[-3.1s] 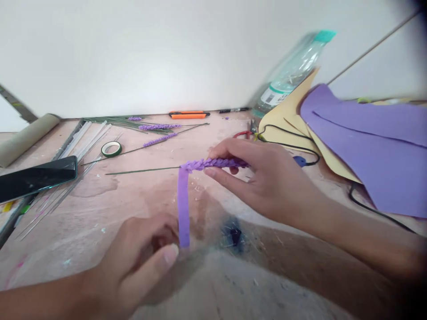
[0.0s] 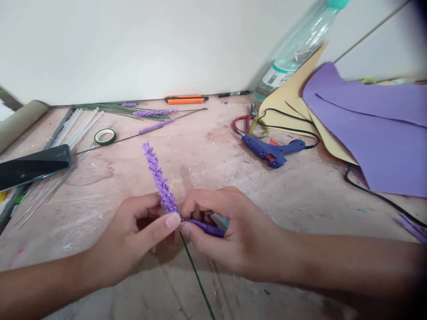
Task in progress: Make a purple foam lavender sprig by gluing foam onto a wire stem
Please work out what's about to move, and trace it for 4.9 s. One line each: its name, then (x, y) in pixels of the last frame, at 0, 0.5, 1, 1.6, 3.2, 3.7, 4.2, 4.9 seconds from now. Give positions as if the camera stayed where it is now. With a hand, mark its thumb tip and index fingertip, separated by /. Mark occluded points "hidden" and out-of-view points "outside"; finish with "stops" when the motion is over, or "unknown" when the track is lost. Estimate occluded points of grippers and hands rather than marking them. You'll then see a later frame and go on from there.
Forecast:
left hand: (181, 217)/(170, 236) (172, 213)/(167, 234) (174, 207)/(170, 216) (173, 201)/(168, 216) (178, 205)/(169, 223) (182, 209)/(169, 224) (174, 205)/(169, 218) (177, 207)/(182, 212)
right hand: (183, 224)/(189, 235) (170, 221)/(188, 231) (175, 220)/(181, 232) (189, 183)/(197, 201) (180, 226)/(177, 231) (189, 239)/(183, 245) unknown

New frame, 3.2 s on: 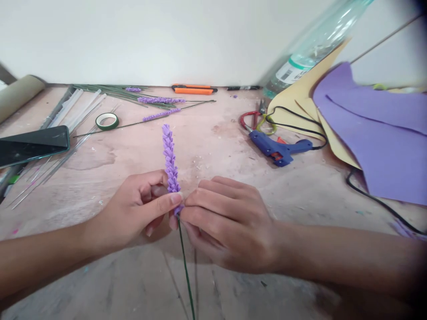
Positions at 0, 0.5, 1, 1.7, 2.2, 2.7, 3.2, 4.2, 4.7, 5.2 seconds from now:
blue hot glue gun: (278, 148) (278, 148) (278, 148) (277, 149) (297, 230) (270, 225) (272, 227) (283, 230) (289, 231) hidden
left hand: (184, 195)/(174, 213) (189, 200)/(173, 213) (180, 195)/(173, 208) (183, 197)/(187, 203) (186, 195)/(189, 200) (183, 200)/(188, 200) stops
right hand: (185, 217)/(182, 221) (195, 230)/(189, 236) unknown

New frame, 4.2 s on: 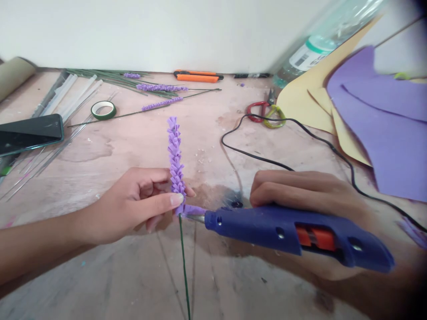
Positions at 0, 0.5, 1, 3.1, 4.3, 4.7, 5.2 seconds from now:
purple foam lavender sprig on green wire stem: (179, 204) (178, 203) (178, 203) (198, 150) (203, 177) (201, 180) (202, 183)
blue hot glue gun: (294, 232) (301, 232) hidden (287, 124) stops
right hand: (248, 234)/(255, 218) (248, 223)/(267, 222) unknown

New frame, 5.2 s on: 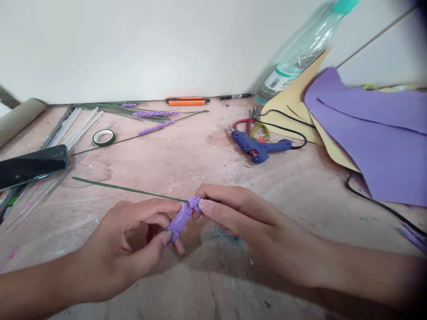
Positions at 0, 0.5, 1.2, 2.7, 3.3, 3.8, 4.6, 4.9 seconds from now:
purple foam lavender sprig on green wire stem: (191, 204) (190, 201) (188, 200) (186, 202) (184, 204) (181, 206) (180, 220) (176, 224)
left hand: (170, 229)/(191, 238) (178, 228)/(197, 210) (182, 222)/(193, 208) (182, 221)/(189, 211) (180, 221)/(196, 219) (180, 224)/(191, 231) (184, 220)/(164, 243) (176, 223)/(163, 243)
right hand: (198, 199)/(201, 226) (193, 206)/(201, 219) (191, 202)/(194, 217) (193, 205)/(199, 214) (191, 203)/(194, 223) (190, 208)/(189, 218) (198, 222)/(193, 234) (194, 231)/(184, 228)

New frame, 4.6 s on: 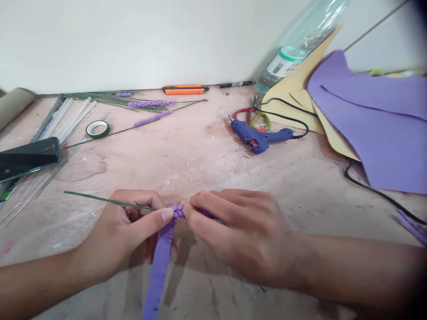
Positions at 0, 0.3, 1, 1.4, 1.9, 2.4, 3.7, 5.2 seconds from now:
purple foam lavender sprig on green wire stem: (177, 212) (174, 216) (173, 213) (171, 200) (169, 188) (172, 191) (172, 190) (173, 196)
blue hot glue gun: (258, 136) (258, 136) (258, 136) (258, 136) (256, 133) (267, 213) hidden (237, 223)
left hand: (181, 212)/(161, 234) (172, 214)/(160, 235) (172, 212)/(161, 234) (166, 200)/(159, 228) (160, 190)/(166, 212) (165, 191)/(172, 216) (163, 191)/(165, 221) (167, 196)/(171, 221)
right hand: (196, 213)/(191, 224) (191, 222)/(181, 219) (183, 211)/(184, 210) (252, 127)/(241, 126) (263, 138)/(252, 130) (243, 200)/(240, 195) unknown

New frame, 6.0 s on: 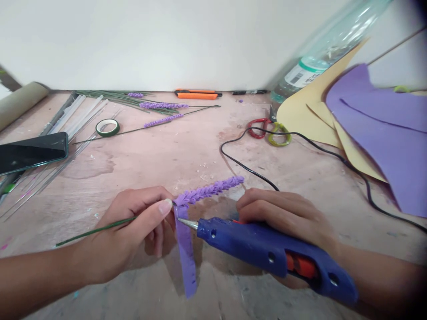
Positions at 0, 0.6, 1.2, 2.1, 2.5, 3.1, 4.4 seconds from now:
purple foam lavender sprig on green wire stem: (181, 200) (182, 200) (180, 201) (187, 229) (185, 197) (183, 202) (184, 214)
blue hot glue gun: (274, 252) (273, 254) (269, 250) (258, 148) stops
left hand: (176, 199)/(178, 228) (176, 200)/(175, 234) (171, 200)/(174, 231) (177, 219)/(175, 254) (181, 229)/(188, 227) (173, 192)/(177, 242) (182, 210)/(181, 228)
right hand: (276, 269)/(245, 229) (278, 271)/(245, 233) (266, 257)/(244, 233) (224, 215)/(209, 222) (200, 192)/(208, 214) (198, 201)/(201, 219) (198, 214)/(199, 230)

